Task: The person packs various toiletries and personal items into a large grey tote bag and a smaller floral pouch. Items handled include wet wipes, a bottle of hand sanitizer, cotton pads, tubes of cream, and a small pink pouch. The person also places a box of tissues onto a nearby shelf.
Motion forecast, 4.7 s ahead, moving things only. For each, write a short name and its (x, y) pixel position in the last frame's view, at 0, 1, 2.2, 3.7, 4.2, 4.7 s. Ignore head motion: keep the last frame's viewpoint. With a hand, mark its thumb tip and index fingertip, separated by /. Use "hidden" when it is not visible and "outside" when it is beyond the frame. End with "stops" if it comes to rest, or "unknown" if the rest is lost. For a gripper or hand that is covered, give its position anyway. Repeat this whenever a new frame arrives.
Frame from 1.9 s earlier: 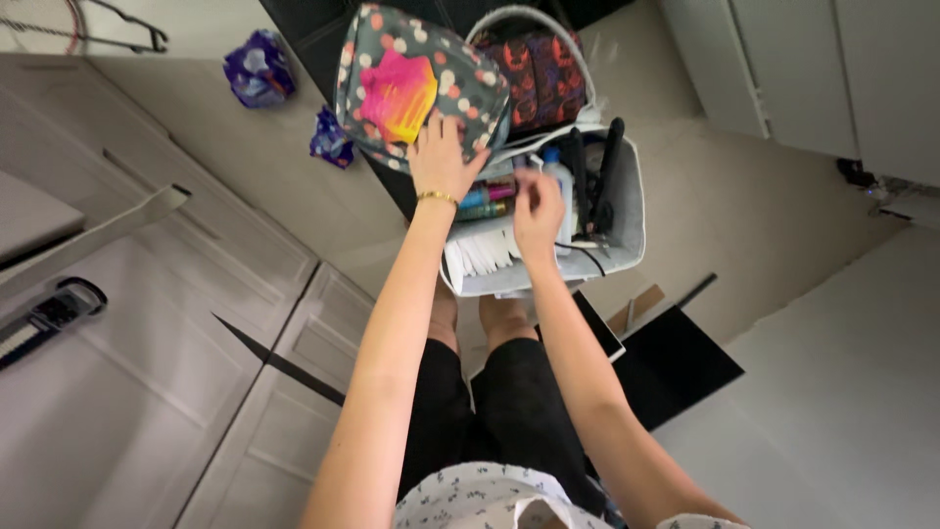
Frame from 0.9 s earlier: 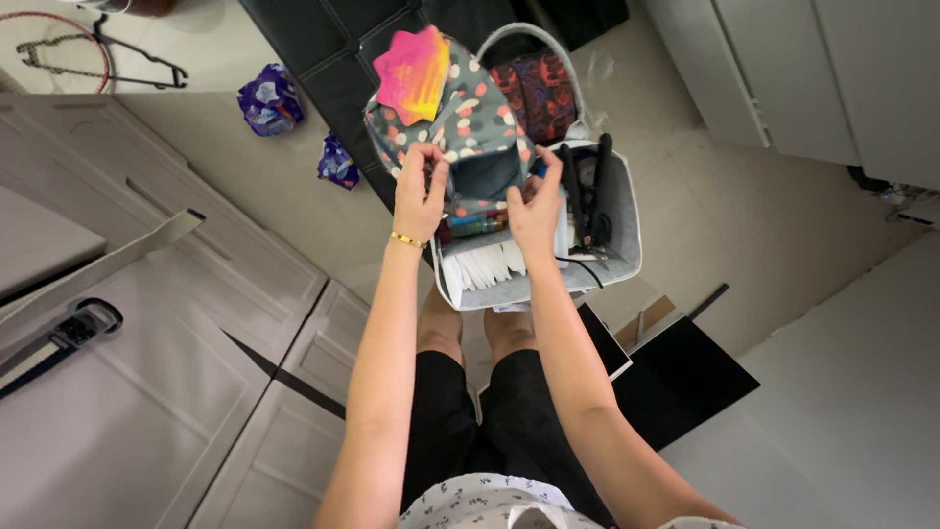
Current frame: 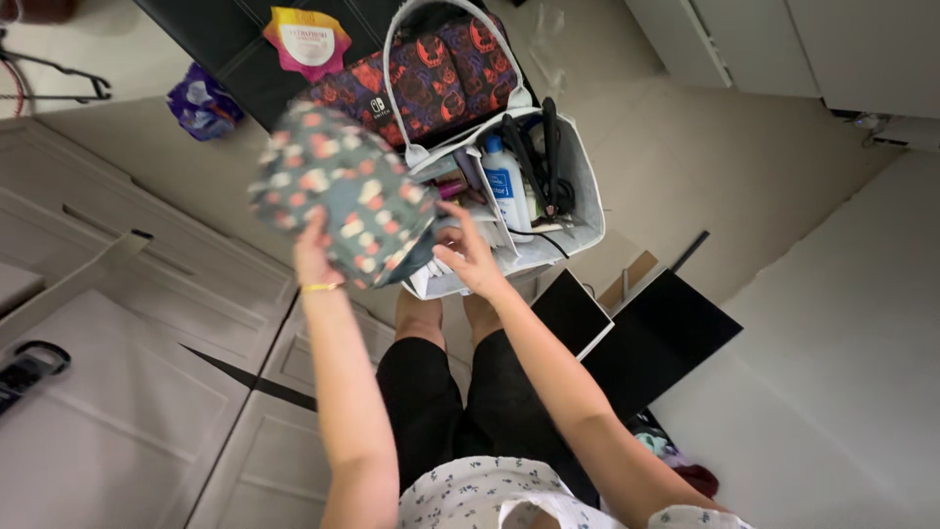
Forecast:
grey floral toiletry pouch: (347, 191) (322, 209) (403, 143) (350, 117) (362, 113) (372, 112)
light blue box: hidden (414, 202) (414, 202) (414, 202) (430, 223) (522, 235)
left hand: (320, 213)/(326, 202) (302, 229)/(321, 215) (310, 172)/(304, 168) (249, 181)/(236, 169) (317, 205)/(303, 197) (323, 208)/(311, 198)
right hand: (436, 253)/(443, 209) (449, 205)/(435, 171) (500, 163)/(560, 109) (450, 202)/(457, 203) (468, 242)/(471, 219) (453, 224)/(443, 207)

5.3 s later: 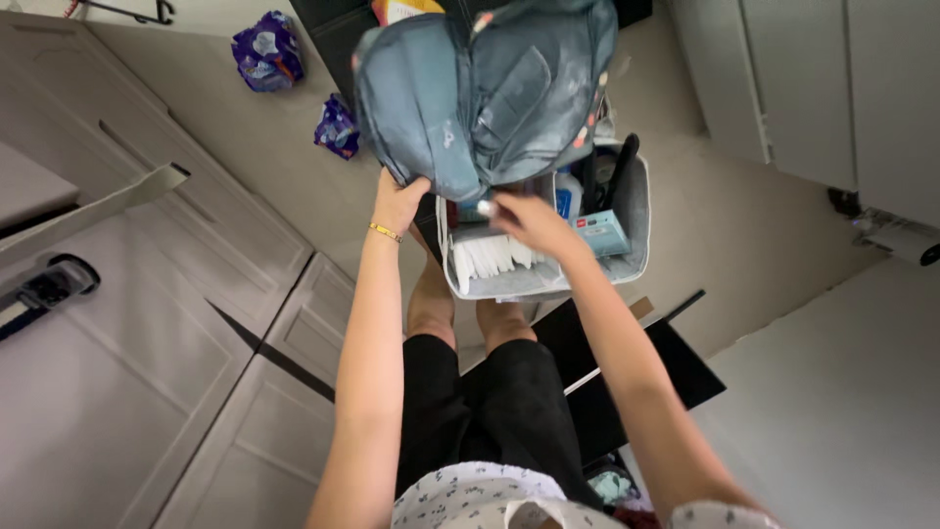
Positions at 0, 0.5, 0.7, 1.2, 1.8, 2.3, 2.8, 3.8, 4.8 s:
grey floral toiletry pouch: (479, 97) (485, 94) (485, 99) (475, 99) (474, 91) (475, 84) (489, 86) (497, 84) (499, 69)
red lip gloss with white cap: (491, 209) (568, 81) stops
blue bottle with pink cap: (483, 199) (483, 199) (477, 208) (511, 185) outside stops
dark red cosmetic tube: (447, 204) (447, 204) (447, 204) (447, 204) (454, 194) (469, 201) (482, 207) outside outside
left hand: (424, 178)/(418, 157) (426, 177)/(418, 157) (424, 182)/(417, 162) (410, 175)/(414, 157) (409, 183)/(405, 152) (405, 200)/(409, 173) (402, 193)/(409, 172) (425, 177)/(422, 164) (432, 168)/(425, 146)
right hand: (498, 224)/(494, 205) (502, 208)/(505, 210) (486, 213)/(486, 195) (526, 209)/(517, 188) (466, 201)/(469, 195) (455, 223)/(463, 191) (472, 205)/(486, 192) (562, 168)/(558, 173) (571, 197)/(557, 177)

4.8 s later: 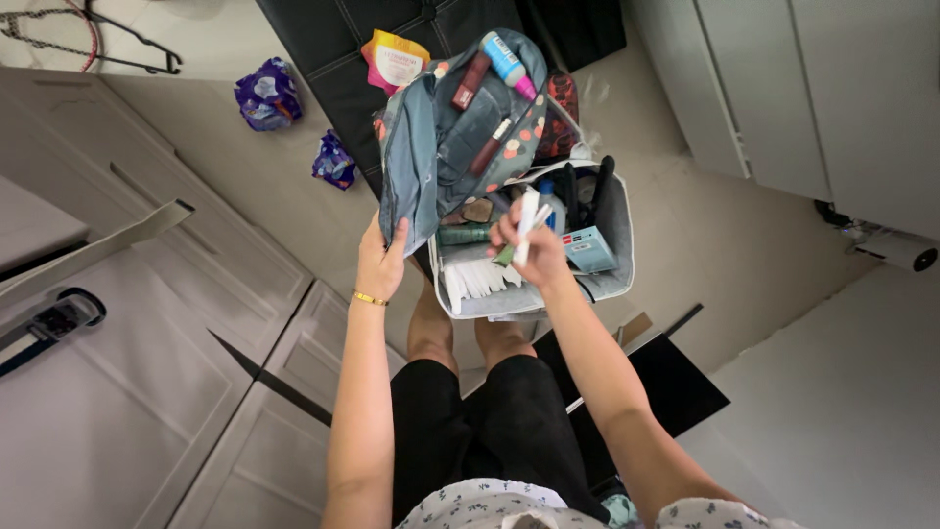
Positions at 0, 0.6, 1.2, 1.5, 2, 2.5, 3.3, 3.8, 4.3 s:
grey floral toiletry pouch: (455, 129) (438, 125) (434, 134) (442, 133) (451, 133) (478, 148) (466, 230) (476, 209) (444, 205)
white and purple tube: (526, 225) (474, 139) (463, 116) (464, 127) (502, 145) (580, 150) (546, 296) (538, 107) hidden
slim pale green cosmetic tube: (514, 245) (474, 170) (465, 144) (472, 188) (483, 258) stops
left hand: (402, 219)/(397, 198) (400, 223)/(397, 207) (397, 222)/(393, 207) (404, 227)/(400, 210) (408, 226)/(408, 211) (477, 254)/(478, 214) (453, 252)/(453, 213) (430, 234)/(425, 209) (477, 275)/(471, 257)
right hand: (529, 235)/(517, 218) (506, 153)/(475, 135) (482, 126)/(452, 112) (452, 146)/(458, 141) (503, 160)/(502, 133) (555, 148)/(567, 156) (497, 288)/(521, 278) (516, 102)/(530, 83) (519, 244)/(519, 240)

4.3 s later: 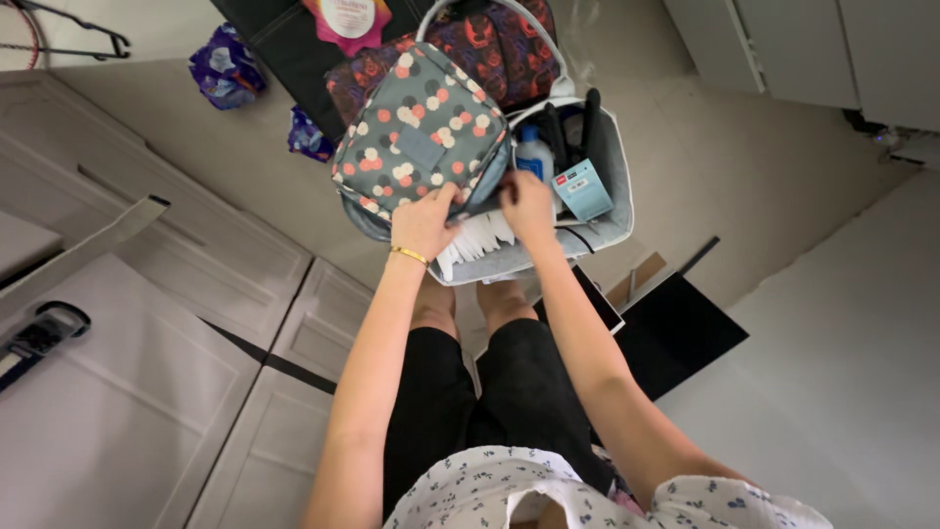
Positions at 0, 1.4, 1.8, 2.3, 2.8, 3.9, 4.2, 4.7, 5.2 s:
grey floral toiletry pouch: (421, 140) (448, 154) (461, 146) (431, 143) (441, 142) (448, 125) (452, 126) (470, 128) (461, 117)
teal tube with yellow cap: hidden (526, 69) outside stops
left hand: (463, 219)/(455, 198) (487, 218)/(471, 216) (430, 193)/(430, 204) (360, 175)/(363, 191) (351, 174)/(347, 185) (374, 163)/(378, 156) (398, 169)/(405, 163) (383, 165)/(391, 148) (354, 165)/(339, 136)
right hand: (512, 186)/(511, 181) (537, 74)/(531, 49) outside (477, 178)/(478, 152) (515, 199)/(528, 181) (515, 141)/(523, 139) (473, 204)/(472, 186) (491, 219)/(500, 204) (518, 170)/(526, 165)

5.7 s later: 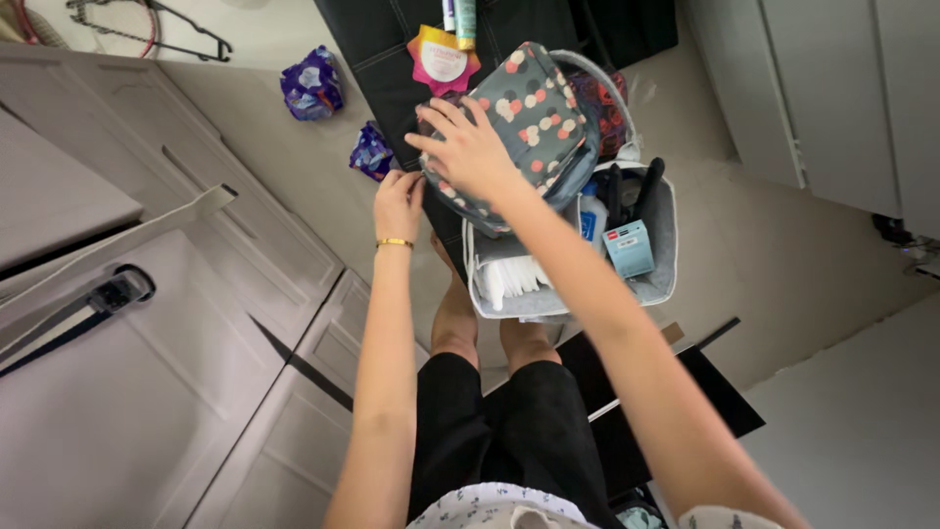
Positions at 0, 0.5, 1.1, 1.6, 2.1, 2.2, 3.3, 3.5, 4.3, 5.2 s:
grey floral toiletry pouch: (511, 132) (520, 141) (497, 153) (491, 152) (501, 139) (501, 143) (477, 134) (506, 135) (514, 147) (523, 136)
left hand: (421, 181)/(420, 175) (458, 214)/(456, 219) (430, 204)/(427, 212) (420, 205)/(415, 205) (418, 184)/(419, 186) (418, 182)/(417, 185) (439, 187)/(435, 185) (443, 193)/(443, 196) (457, 210)/(457, 221) (526, 208)/(523, 201)
right hand: (433, 167)/(421, 144) (448, 81)/(454, 75) (418, 163)/(417, 162) (419, 180)/(417, 184) (438, 205)/(439, 174) (450, 202)/(448, 189) (395, 123)/(405, 132) (450, 162)/(465, 166) (473, 219)/(475, 224) (502, 246)/(508, 244)

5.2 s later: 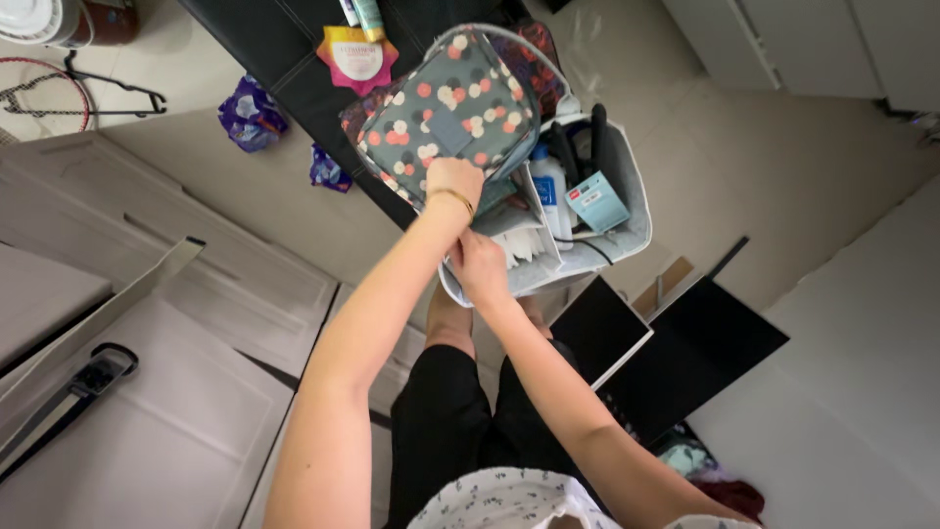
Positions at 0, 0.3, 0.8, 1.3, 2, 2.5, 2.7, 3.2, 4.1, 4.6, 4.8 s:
grey floral toiletry pouch: (448, 121) (460, 123) (466, 130) (434, 148) (403, 163) (387, 175) (372, 176) (350, 167) (340, 161) stops
pink makeup compact: hidden hidden hidden hidden hidden hidden (469, 212) (370, 167) hidden hidden hidden
left hand: (473, 192)/(469, 185) (493, 190)/(486, 184) (427, 214)/(434, 237) (391, 216)/(401, 237) (436, 151)/(424, 150) (389, 220)/(398, 177) (386, 216)/(378, 161) (349, 204)/(346, 145) (352, 206)/(351, 143) (346, 213)/(343, 150) (346, 211)/(342, 149)
right hand: (452, 237)/(458, 235) (436, 243)/(444, 244) (452, 238)/(453, 231) (523, 174)/(525, 176) (459, 220)/(450, 210) (433, 229)/(433, 214) (479, 215)/(484, 199) (470, 161)/(472, 163) (459, 208)/(465, 193) (453, 196)/(454, 188) (433, 199)/(427, 186)

